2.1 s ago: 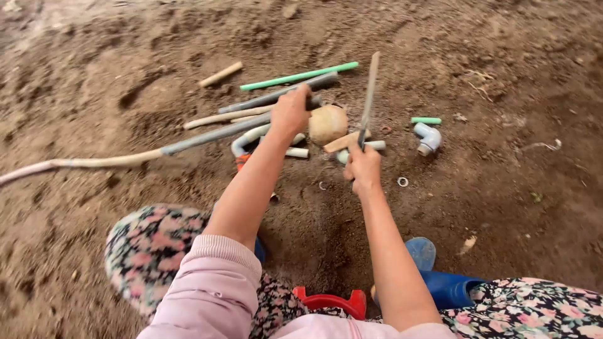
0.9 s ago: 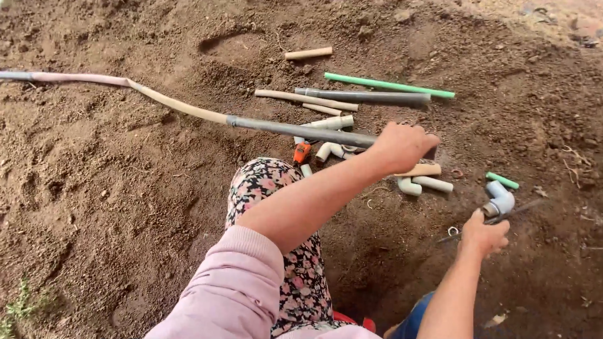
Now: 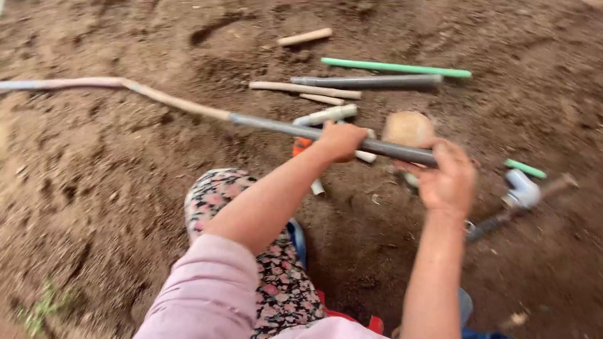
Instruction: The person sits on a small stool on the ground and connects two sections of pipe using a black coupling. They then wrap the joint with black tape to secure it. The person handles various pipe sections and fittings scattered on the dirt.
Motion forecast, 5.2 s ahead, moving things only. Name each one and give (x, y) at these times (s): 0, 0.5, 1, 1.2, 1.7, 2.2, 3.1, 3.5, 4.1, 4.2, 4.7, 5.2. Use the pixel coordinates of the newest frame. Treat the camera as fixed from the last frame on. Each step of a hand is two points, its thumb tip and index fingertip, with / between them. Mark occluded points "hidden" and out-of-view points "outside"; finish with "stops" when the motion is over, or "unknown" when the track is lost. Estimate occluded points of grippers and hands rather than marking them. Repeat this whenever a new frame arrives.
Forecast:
long jointed grey, pink and tan pipe: (174, 102) (171, 79) (184, 98) (188, 101) (248, 123) (269, 141) (364, 139) (454, 167) (446, 164) (446, 164) (477, 165) (468, 169)
black tape strip: (130, 85) (117, 56) (135, 78) (134, 80) (189, 101) (211, 119) (276, 104) (343, 131) (360, 133) (363, 133) (379, 134) (380, 138)
left hand: (352, 154)/(360, 141) (390, 139)/(387, 142) (383, 140)/(388, 143) (405, 150)/(398, 148) (373, 159)/(378, 148) (408, 186)/(411, 163) (411, 162)/(417, 149) (389, 156)/(386, 148) (394, 173)/(399, 149) (384, 173)/(401, 142) (382, 153)/(394, 131) (373, 150)/(386, 127)
right hand: (438, 145)/(440, 149) (464, 153)/(455, 150) (473, 149)/(461, 142) (430, 142)/(434, 138) (596, 167)/(574, 166) (457, 148)/(439, 159) (461, 151)/(459, 156) (594, 189)/(574, 190) (442, 160)/(451, 153) (447, 158)/(457, 152) (452, 159)/(462, 146) (386, 147)/(370, 151)

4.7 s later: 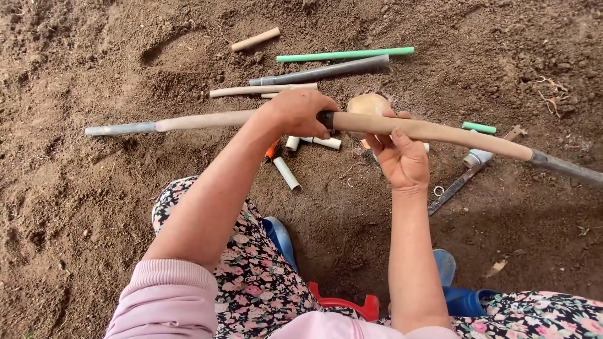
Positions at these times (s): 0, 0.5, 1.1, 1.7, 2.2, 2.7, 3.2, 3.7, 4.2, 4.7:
long jointed grey, pink and tan pipe: (419, 130) (414, 136) (409, 137) (408, 138) (408, 139) (409, 136) (409, 136) (414, 142) (410, 143) (410, 147)
left hand: (330, 137)/(339, 114) (325, 136)/(333, 111) (323, 142)/(332, 115) (323, 142)/(333, 116) (315, 137)/(334, 115) (319, 137)/(332, 109) (324, 134)/(334, 99) (321, 134)/(335, 99) (323, 139)/(338, 102) (324, 142)/(339, 106)
right hand: (398, 130)/(404, 115) (334, 131)/(322, 137) (334, 133)/(328, 137) (320, 144)/(323, 140) (329, 137)/(330, 140) (316, 154)/(319, 153) (339, 117)/(333, 113) (341, 124)/(336, 119) (339, 125)/(330, 120) (342, 126)/(338, 121)

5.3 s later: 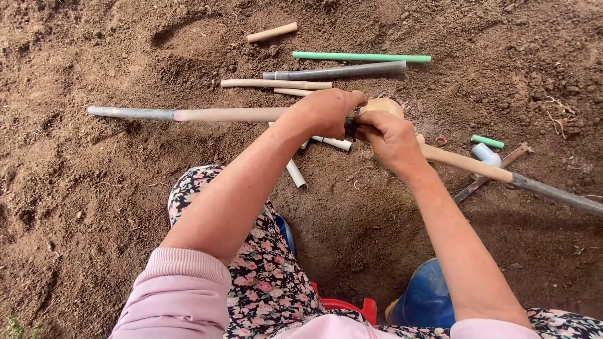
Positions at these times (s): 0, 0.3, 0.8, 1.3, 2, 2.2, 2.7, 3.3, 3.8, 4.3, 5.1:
long jointed grey, pink and tan pipe: (429, 153) (428, 153) (441, 156) (471, 166) (477, 152) (471, 150) (470, 149) (468, 148) (467, 148) (462, 154) (462, 155)
black tape strip: (351, 126) (352, 125) (361, 114) (376, 125) (383, 123) (380, 121) stops
left hand: (341, 140)/(360, 106) (341, 141)/(361, 108) (350, 124)/(357, 100) (369, 121)/(364, 125) (378, 112)/(370, 125) (377, 110)/(371, 124) (382, 116)/(369, 120) (386, 113)/(373, 116) (386, 107)/(369, 110) (384, 114)/(373, 116) (379, 105)/(374, 113)
right hand: (362, 126)/(353, 124) (365, 121)/(358, 119) (370, 134)/(368, 117) (385, 137)/(388, 129) (384, 132)/(388, 125) (387, 130)/(387, 130) (383, 126)/(382, 127) (385, 123)/(382, 126) (385, 130)/(391, 129) (373, 126)/(382, 128) (371, 128)/(383, 135)

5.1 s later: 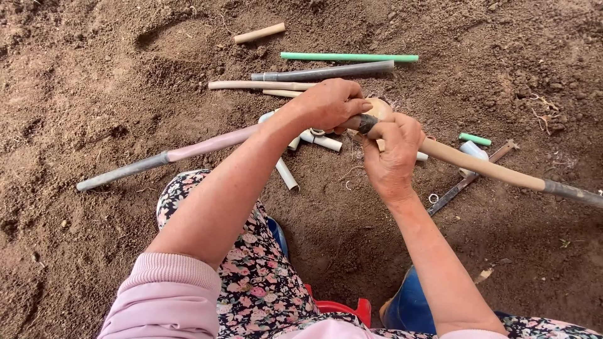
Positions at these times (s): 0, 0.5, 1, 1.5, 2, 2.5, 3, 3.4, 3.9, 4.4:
long jointed grey, pink and tan pipe: (450, 154) (450, 154) (448, 155) (449, 158) (454, 163) (452, 162) (446, 157) (448, 158) (447, 162) (443, 144)
black tape strip: (367, 123) (366, 123) (366, 123) (367, 125) (374, 124) (361, 132) (361, 130) (363, 131) (363, 138) (350, 126)
left hand: (367, 106)/(363, 114) (368, 105)/(362, 111) (369, 109)/(364, 114) (363, 104)/(358, 117) (377, 126)/(370, 121) (367, 119)/(360, 120) (360, 118)/(357, 124) (367, 122)/(355, 101) (371, 112)/(358, 95) (346, 119)/(369, 91)
right hand: (360, 129)/(372, 136) (365, 131)/(370, 126) (372, 125)/(373, 127) (378, 109)/(380, 111) (381, 106)/(383, 107) (370, 140)/(379, 127) (350, 163)/(351, 152) (363, 124)/(372, 106) (374, 141)/(368, 140) (334, 165)/(330, 165)

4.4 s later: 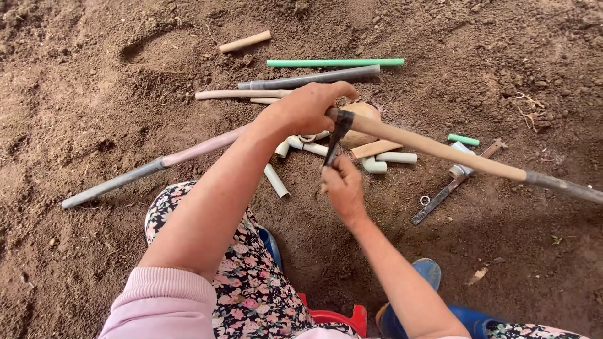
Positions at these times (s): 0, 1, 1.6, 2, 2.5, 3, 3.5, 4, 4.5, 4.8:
long jointed grey, pink and tan pipe: (429, 146) (431, 163) (431, 175) (426, 164) (427, 158) (429, 165) (429, 176) (426, 178) (426, 167) (427, 167)
black tape strip: (338, 132) (347, 126) (346, 149) (339, 148) (343, 146) (352, 123) (351, 128) (347, 148) (336, 157) (351, 146)
left hand: (333, 125)/(354, 96) (348, 100)/(346, 111) (360, 127)/(349, 105) (333, 150)/(353, 120) (333, 140)/(344, 120) (346, 106)/(347, 110) (348, 116)/(349, 122) (352, 118)/(327, 107) (325, 155)/(326, 141) (325, 160)/(329, 139)
right hand: (324, 171)/(320, 171) (325, 173)/(331, 170) (347, 136)/(347, 135) (323, 162)/(327, 157) (342, 162)/(336, 151) (347, 158)/(339, 168) (335, 141)/(333, 147) (335, 135)/(331, 143) (316, 165)/(321, 177) (360, 144)/(357, 155)

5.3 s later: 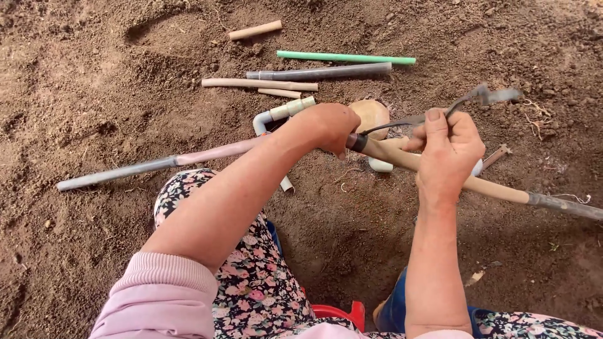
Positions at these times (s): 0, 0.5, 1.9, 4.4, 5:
long jointed grey, pink and tan pipe: (438, 170) (440, 163) (443, 163) (569, 194) (580, 204)
black tape strip: (424, 118) (357, 133) (471, 150) (355, 174) (355, 174)
left hand: (343, 161)/(347, 137) (349, 150)/(345, 129) (342, 135)/(344, 130) (388, 140)/(394, 125) (299, 128)/(304, 161)
right hand: (434, 109)/(428, 118) (372, 176)/(363, 169) (555, 147)/(521, 146) (590, 187)/(571, 186) (558, 165)/(540, 174)

